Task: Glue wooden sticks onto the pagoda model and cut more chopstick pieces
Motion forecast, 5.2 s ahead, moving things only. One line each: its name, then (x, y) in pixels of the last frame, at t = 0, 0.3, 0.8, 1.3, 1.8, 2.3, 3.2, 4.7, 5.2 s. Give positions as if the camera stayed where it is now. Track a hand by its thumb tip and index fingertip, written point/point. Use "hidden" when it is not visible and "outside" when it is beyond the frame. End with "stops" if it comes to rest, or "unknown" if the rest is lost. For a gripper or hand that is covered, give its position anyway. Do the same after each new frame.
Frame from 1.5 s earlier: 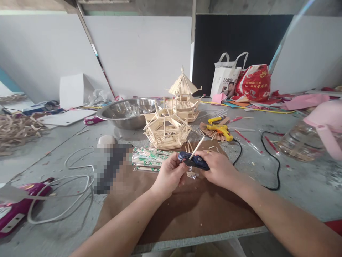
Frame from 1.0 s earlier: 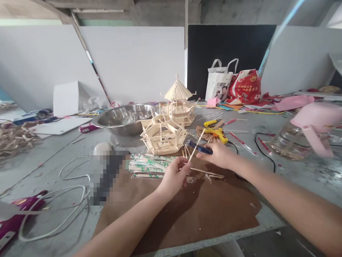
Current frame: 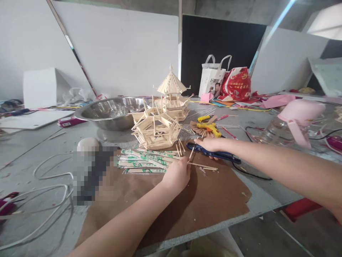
blue-handled cutting pliers: (213, 153) (213, 153) (212, 154) (212, 153) (197, 149) (192, 154) (204, 156) (205, 151) (214, 151)
long wooden chopstick: (191, 155) (191, 155) (191, 155) (191, 154) (185, 161) (182, 165) (182, 164) (184, 156) (182, 157)
left hand: (187, 165)/(189, 163) (188, 166)/(189, 164) (189, 166)/(189, 164) (188, 166)/(189, 164) (186, 151)/(183, 149) (188, 151)/(187, 155) (183, 147)/(179, 143) (177, 162)/(181, 164) (168, 166)/(178, 162)
right hand: (194, 139)/(203, 154) (194, 140)/(202, 154) (193, 140)/(203, 153) (194, 139)/(202, 153) (194, 139)/(199, 148) (191, 146)/(196, 153) (204, 151)/(213, 165) (209, 150)/(219, 157) (217, 155)/(221, 151)

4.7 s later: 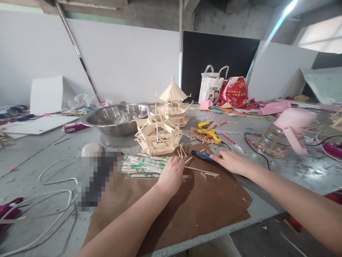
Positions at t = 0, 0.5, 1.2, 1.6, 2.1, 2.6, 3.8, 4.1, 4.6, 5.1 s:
blue-handled cutting pliers: (206, 157) (215, 156) (213, 156) (222, 157) stops
long wooden chopstick: (186, 161) (184, 162) (174, 153) (174, 149) (180, 157) (176, 149) (180, 153) (172, 148) (176, 152) (177, 155)
short cut chopstick piece: hidden hidden hidden hidden hidden (189, 146) (183, 147) (174, 143) (178, 146) (180, 148)
left hand: (179, 167)/(183, 170) (170, 171)/(180, 168) (168, 161)/(174, 160) (171, 154)/(172, 158) (177, 162)/(175, 168) (176, 154)/(178, 158) (182, 155)/(183, 162) (176, 152)/(176, 155) (181, 155)/(181, 159) (183, 156)/(183, 163)
right hand: (211, 156)/(220, 162) (218, 161)/(222, 157) (214, 154)/(213, 145) (197, 143)/(195, 144) (199, 146)/(195, 146) (189, 141)/(190, 144) (184, 145)/(184, 149) (185, 152)/(187, 151) (189, 154)/(185, 152) (180, 153)/(180, 155)

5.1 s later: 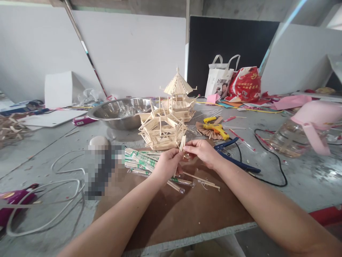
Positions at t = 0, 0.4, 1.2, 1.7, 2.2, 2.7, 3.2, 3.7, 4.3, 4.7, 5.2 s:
long wooden chopstick: (180, 150) (181, 149) (176, 143) (178, 145) (180, 148) (190, 154) (190, 158) (191, 158) stops
short cut chopstick piece: (183, 143) (183, 144) (178, 139) (180, 141) (183, 143) (193, 149) (195, 149) stops
short cut chopstick piece: (184, 144) (185, 144) (183, 150) (194, 136) stops
left hand: (186, 151)/(186, 159) (186, 152)/(185, 159) (177, 149)/(177, 157) (179, 151)/(179, 159) (183, 153)/(181, 161) (195, 159)/(193, 167) (195, 161)/(194, 166) (196, 163)/(194, 166) (192, 162)/(192, 171) (190, 162)/(189, 163) (191, 162)/(190, 172)
right hand: (183, 148)/(183, 150) (184, 147)/(185, 150) (191, 152)/(188, 153) (203, 138)/(200, 140) (196, 133)/(195, 136) (191, 154)/(190, 159) (194, 152)/(195, 157) stops

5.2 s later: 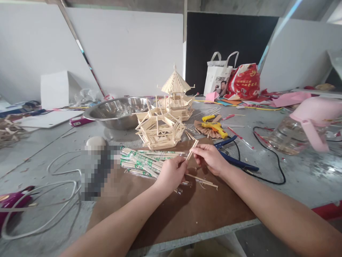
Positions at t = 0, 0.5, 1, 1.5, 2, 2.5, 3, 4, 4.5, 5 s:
blue-handled cutting pliers: (228, 153) (228, 153) (228, 153) (228, 153) (228, 153) (228, 153) (228, 153) (221, 147) (210, 157) (205, 161)
long wooden chopstick: (189, 155) (189, 155) (188, 155) (189, 155) (189, 155) (188, 154) (184, 151) (185, 147) (188, 148) (188, 148)
short cut chopstick piece: (193, 148) (194, 149) (193, 149) (194, 149) (194, 149) (194, 148) (188, 162) stops
left hand: (188, 161)/(187, 172) (188, 161)/(185, 174) (186, 162)/(184, 173) (186, 162)/(185, 172) (187, 162)/(185, 173) (185, 162)/(185, 171) (184, 158)/(184, 168) (186, 155)/(187, 164) (188, 156)/(189, 166) (188, 156)/(189, 166)
right hand: (191, 150)/(195, 155) (191, 148)/(195, 155) (191, 148)/(196, 156) (192, 148)/(193, 153) (193, 148)/(193, 153) (193, 147)/(195, 152) (198, 148)/(198, 148) (229, 155)/(218, 146) (216, 166)/(205, 157) (213, 169)/(203, 160)

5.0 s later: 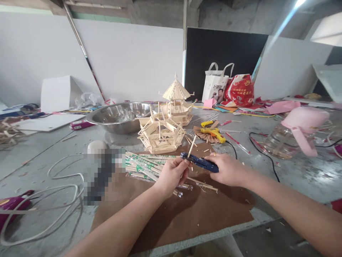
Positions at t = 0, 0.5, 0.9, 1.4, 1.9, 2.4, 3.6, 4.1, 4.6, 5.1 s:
blue-handled cutting pliers: (206, 164) (206, 165) (205, 163) (217, 166) (217, 166) stops
long wooden chopstick: (190, 152) (191, 153) (192, 156) (197, 160) (197, 160) (198, 159) (198, 159) stops
left hand: (190, 160)/(191, 169) (191, 161)/(191, 168) (192, 161)/(191, 165) (191, 169)/(192, 171) (198, 179)/(198, 167) (198, 179)/(199, 167) (197, 177)/(201, 169) (197, 177)/(199, 169) (197, 178)/(198, 171) (197, 177)/(200, 168)
right hand: (213, 173)/(204, 163) (214, 173)/(206, 165) (207, 166)/(213, 173) (207, 155)/(222, 175) (207, 154)/(223, 175) (208, 154)/(222, 175) (208, 153)/(222, 172) (207, 152)/(219, 172) (208, 153)/(220, 163) (210, 155)/(221, 165)

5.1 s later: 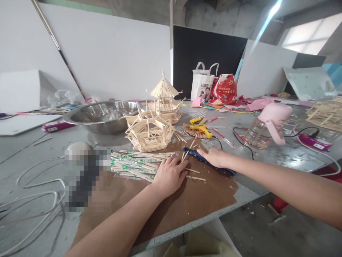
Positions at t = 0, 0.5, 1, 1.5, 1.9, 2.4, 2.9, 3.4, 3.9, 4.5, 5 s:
blue-handled cutting pliers: (206, 160) (205, 160) (205, 160) (199, 161) (196, 157) (193, 161) (193, 158) (193, 157) (196, 154) (210, 139) (206, 144)
long wooden chopstick: (188, 153) (187, 153) (187, 153) (178, 153) (177, 150) (177, 150) (176, 146) (175, 144) (174, 143) (177, 143) (178, 146)
left hand: (186, 172)/(189, 163) (186, 172)/(188, 163) (186, 172)/(188, 164) (176, 161)/(176, 158) (176, 161)/(173, 163) (174, 159)/(171, 165) (173, 157)/(171, 161) (171, 154)/(171, 161) (172, 153)/(172, 159) (173, 154)/(173, 161) (174, 156)/(174, 163)
right hand: (197, 150)/(208, 159) (198, 150)/(209, 159) (197, 151)/(209, 159) (192, 150)/(201, 165) (191, 162)/(202, 169) (192, 152)/(201, 172) (192, 167)/(196, 167) (201, 166)/(193, 166) (203, 161)/(195, 145) (219, 139)/(205, 132) (215, 150)/(203, 136)

